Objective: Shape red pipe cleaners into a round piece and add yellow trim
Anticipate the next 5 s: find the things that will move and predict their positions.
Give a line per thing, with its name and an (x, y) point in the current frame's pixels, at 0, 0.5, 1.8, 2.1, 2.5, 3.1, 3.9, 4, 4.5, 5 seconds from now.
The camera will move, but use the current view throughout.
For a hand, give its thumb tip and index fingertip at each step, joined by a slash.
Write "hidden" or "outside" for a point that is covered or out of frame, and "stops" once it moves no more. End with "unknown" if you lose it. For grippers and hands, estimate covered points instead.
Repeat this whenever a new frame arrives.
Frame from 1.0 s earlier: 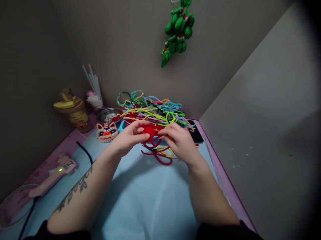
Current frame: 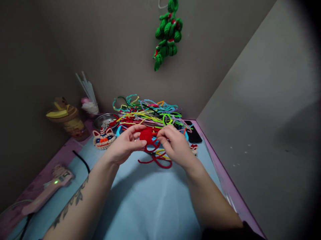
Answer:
left hand: (149, 143)/(146, 128) (150, 145)/(147, 129) (155, 142)/(149, 130) (151, 136)/(143, 124) (152, 137)/(140, 121) (152, 137)/(135, 116) (152, 136)/(133, 116) (153, 137)/(134, 116) (154, 138)/(134, 117) (156, 140)/(141, 119)
right hand: (160, 137)/(159, 141) (160, 136)/(159, 141) (158, 136)/(155, 137) (152, 140)/(150, 137) (155, 139)/(150, 138) (156, 136)/(154, 138) (153, 135)/(153, 136) (153, 136)/(154, 138) (154, 134)/(155, 137) (156, 132)/(158, 135)

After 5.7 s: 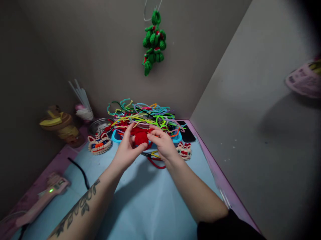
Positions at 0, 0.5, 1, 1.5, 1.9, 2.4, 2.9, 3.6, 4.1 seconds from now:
red woven pipe cleaner piece: (141, 138) (139, 136) (139, 137) (138, 138) (142, 145) (139, 144) (139, 143) (141, 144) (142, 145)
left hand: (149, 143)/(135, 123) (146, 142)/(134, 126) (144, 144)/(139, 126) (144, 146)/(138, 127) (150, 154)/(145, 133) (145, 151)/(142, 132) (146, 151)/(143, 132) (147, 154)/(146, 133) (148, 154)/(147, 134)
right hand: (147, 135)/(149, 138) (152, 132)/(150, 133) (148, 139)/(148, 137) (154, 133)/(153, 134) (178, 124)/(176, 122) (174, 127)/(170, 126) (167, 130)/(165, 129) (160, 133)/(162, 131) (155, 136)/(158, 133)

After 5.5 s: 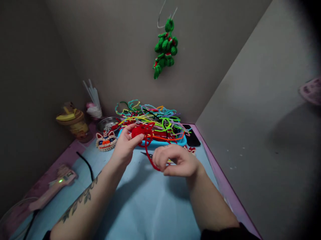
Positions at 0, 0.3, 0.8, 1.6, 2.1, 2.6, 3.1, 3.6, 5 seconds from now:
red woven pipe cleaner piece: (140, 131) (142, 134) (147, 139) (146, 139) (142, 133) (140, 134) (142, 135) stops
left hand: (145, 135)/(136, 126) (148, 138)/(138, 128) (155, 146)/(146, 133) (154, 144)/(145, 131) (148, 137)/(138, 127) (146, 136)/(137, 126) (150, 140)/(139, 128) (153, 142)/(143, 129) (149, 138)/(139, 129)
right hand: (161, 175)/(166, 175) (176, 176)/(164, 158) (159, 139)/(154, 136) (158, 137)/(154, 134) (144, 151)/(140, 153) (156, 168)/(155, 165) (155, 138)/(150, 135) (155, 140)/(149, 138) (148, 140)/(150, 138)

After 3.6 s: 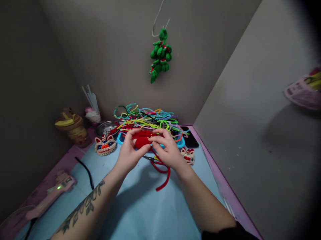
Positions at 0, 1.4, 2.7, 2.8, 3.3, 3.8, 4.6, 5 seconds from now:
left hand: (151, 145)/(142, 132) (147, 141)/(138, 132) (149, 142)/(140, 132) (149, 142)/(140, 132) (146, 140)/(141, 133) (148, 142)/(144, 134) (146, 141)/(138, 128) (151, 152)/(149, 135)
right hand: (153, 142)/(148, 141) (146, 142)/(148, 141) (155, 145)/(147, 143) (155, 144)/(147, 143) (152, 145)/(147, 144) (154, 144)/(146, 142) (149, 147)/(149, 146) (153, 141)/(157, 138)

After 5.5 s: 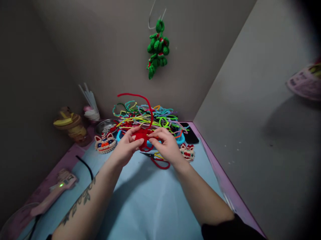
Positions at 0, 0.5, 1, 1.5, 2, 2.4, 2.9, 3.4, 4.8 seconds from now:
red woven pipe cleaner piece: (143, 137) (144, 138) (147, 131) (146, 131) (146, 132) (148, 132) (149, 132) (149, 130) (145, 133)
left hand: (145, 140)/(142, 129) (146, 140)/(140, 127) (145, 140)/(132, 128) (144, 138)/(131, 127) (143, 136)/(130, 127) (148, 141)/(134, 127) (146, 144)/(138, 129) (145, 142)/(136, 129) (146, 139)/(137, 126)
right hand: (150, 139)/(147, 138) (151, 138)/(152, 142) (157, 132)/(156, 135) (152, 135)/(152, 140) (147, 137)/(147, 134) (148, 137)/(148, 132) (148, 138)/(150, 130) (148, 138)/(148, 130) (154, 133)/(153, 134)

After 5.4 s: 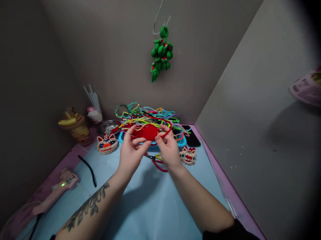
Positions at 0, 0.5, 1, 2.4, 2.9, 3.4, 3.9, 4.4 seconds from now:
left hand: (150, 141)/(136, 127) (149, 141)/(138, 128) (147, 141)/(134, 125) (149, 139)/(135, 126) (147, 141)/(138, 128) (143, 142)/(137, 128) (147, 143)/(141, 130) (143, 137)/(136, 127)
right hand: (156, 136)/(155, 137) (153, 138)/(153, 142) (159, 132)/(156, 133) (152, 137)/(152, 139) (174, 125)/(174, 124) (165, 139)/(160, 139) (157, 144)/(152, 146) (168, 135)/(161, 134)

